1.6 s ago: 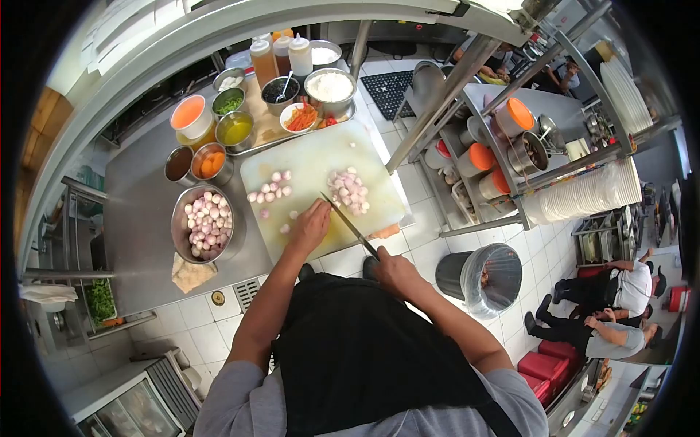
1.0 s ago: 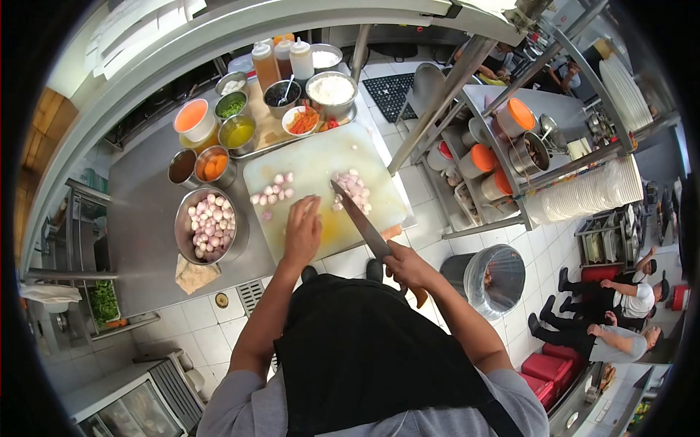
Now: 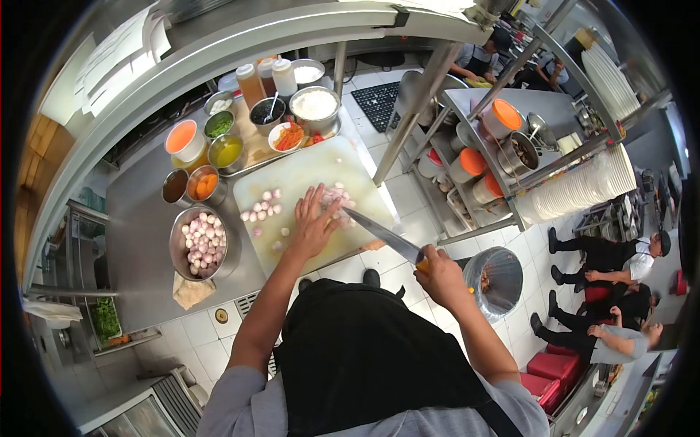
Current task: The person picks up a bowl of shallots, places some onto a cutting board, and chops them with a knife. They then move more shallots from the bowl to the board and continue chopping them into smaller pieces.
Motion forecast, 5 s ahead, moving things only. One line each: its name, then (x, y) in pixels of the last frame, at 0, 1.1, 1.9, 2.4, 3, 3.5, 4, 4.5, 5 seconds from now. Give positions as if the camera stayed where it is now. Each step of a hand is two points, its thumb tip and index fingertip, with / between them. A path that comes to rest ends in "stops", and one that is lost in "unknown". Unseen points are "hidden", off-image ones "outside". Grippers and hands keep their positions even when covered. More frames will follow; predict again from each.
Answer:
chef's knife with yellow handle: (392, 239) (345, 241) (344, 243) (343, 243) (349, 241) (347, 244) stops
peeled shallot: (284, 232) (308, 224) (308, 218) (307, 218) (308, 216) stops
left hand: (339, 222)/(340, 200) (310, 235)/(310, 226) (310, 223)/(310, 220) (309, 224)/(310, 220) (310, 221)/(310, 219) (314, 223)/(316, 221) stops
right hand: (418, 273)/(426, 256) (373, 269)/(375, 261) (372, 270)/(373, 260) (370, 271)/(369, 258) (373, 267)/(375, 260) (374, 271)/(374, 261) (372, 272)/(375, 262) stops

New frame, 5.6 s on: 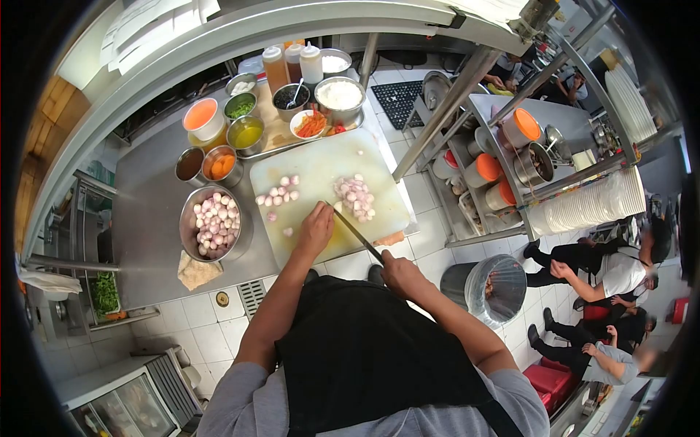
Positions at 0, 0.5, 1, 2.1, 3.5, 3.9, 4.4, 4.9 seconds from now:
peeled shallot: (288, 232) (284, 223) (327, 217) (329, 215) (330, 203) (329, 203) (329, 203) (334, 208)
left hand: (331, 215)/(332, 212) (298, 228)/(298, 214) (326, 220)/(326, 214) (328, 221)/(329, 214) (330, 208)/(331, 208) (328, 207)/(330, 205) (329, 208)/(330, 207) (333, 212)/(332, 208)
right hand: (385, 270)/(390, 262) (385, 264)/(387, 258) (384, 265)/(386, 256) (382, 264)/(384, 259) (381, 264)/(381, 249) (381, 261)/(381, 247) (381, 261)/(382, 251) (384, 263)/(385, 254)

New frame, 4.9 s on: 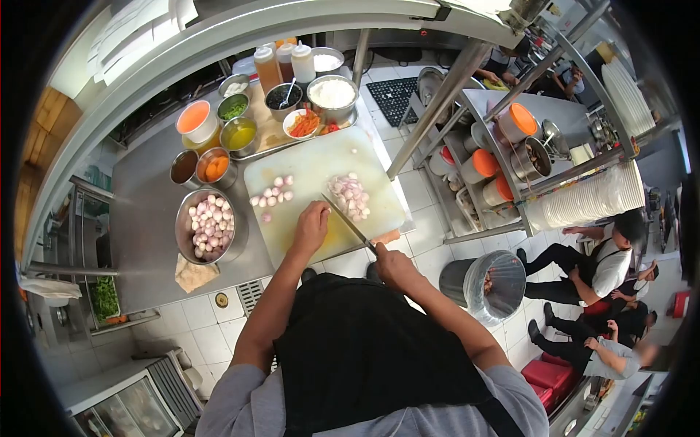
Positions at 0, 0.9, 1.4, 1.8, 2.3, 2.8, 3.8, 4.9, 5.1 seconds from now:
chef's knife with yellow handle: (355, 229) (352, 230) (351, 231) (354, 233) (353, 226) (356, 228) (341, 234) (350, 227) (349, 227)
peeled shallot: (288, 196) (288, 196) (288, 196) (288, 196) (288, 196) (304, 202) (311, 208) (319, 206) (319, 207)

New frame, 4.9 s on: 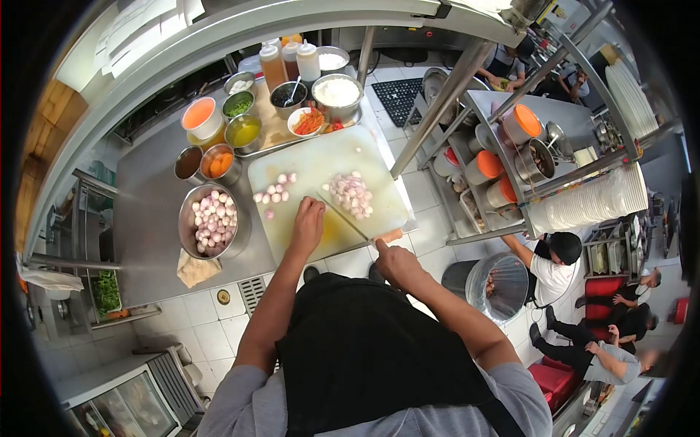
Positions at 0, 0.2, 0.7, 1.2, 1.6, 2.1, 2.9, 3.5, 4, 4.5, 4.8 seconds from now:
peeled shallot: (292, 177) (292, 177) (292, 177) (292, 177) (292, 177) (292, 177) (292, 177) (292, 177) (295, 170) (316, 207) (317, 207)
left hand: (321, 210)/(323, 207) (321, 210)/(322, 208) (319, 212)/(321, 210) (319, 213)/(320, 211) (321, 210)/(321, 206) (323, 212)/(324, 211) (323, 213)/(324, 211) (322, 214)/(323, 212) (293, 181)/(296, 170) (314, 213)/(315, 204) (316, 214)/(316, 208)

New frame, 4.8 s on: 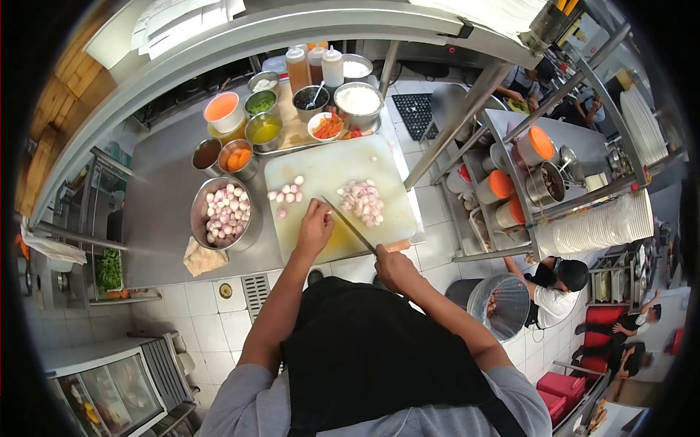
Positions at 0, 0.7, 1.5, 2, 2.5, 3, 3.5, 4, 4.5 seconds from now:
chef's knife with yellow handle: (357, 232) (368, 232) (360, 230) (363, 230) (363, 231) (373, 230) (363, 232) stops
right hand: (378, 262)/(382, 255) (386, 258)/(390, 255) (386, 262)/(387, 255) (391, 257)/(393, 250) (393, 258)/(394, 250) (395, 258)/(398, 251) (388, 263)/(387, 255) stops

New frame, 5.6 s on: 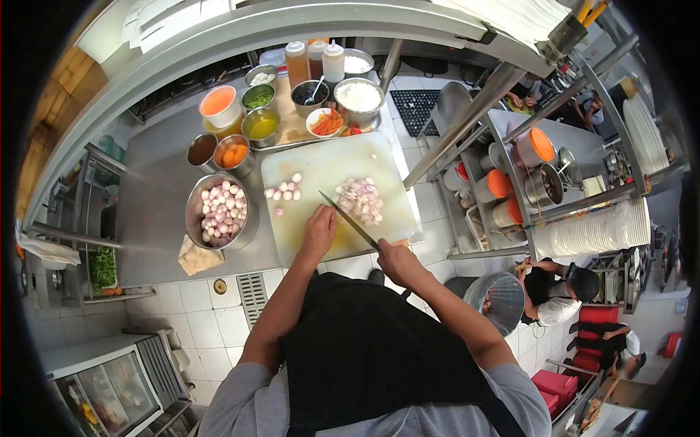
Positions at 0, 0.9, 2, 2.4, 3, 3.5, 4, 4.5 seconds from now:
peeled shallot: (296, 177) (296, 177) (326, 206) (328, 211) (329, 212) (334, 209) (333, 204) (331, 204)
left hand: (333, 216)/(333, 213) (317, 212)/(319, 200) (327, 211)/(328, 210) stops

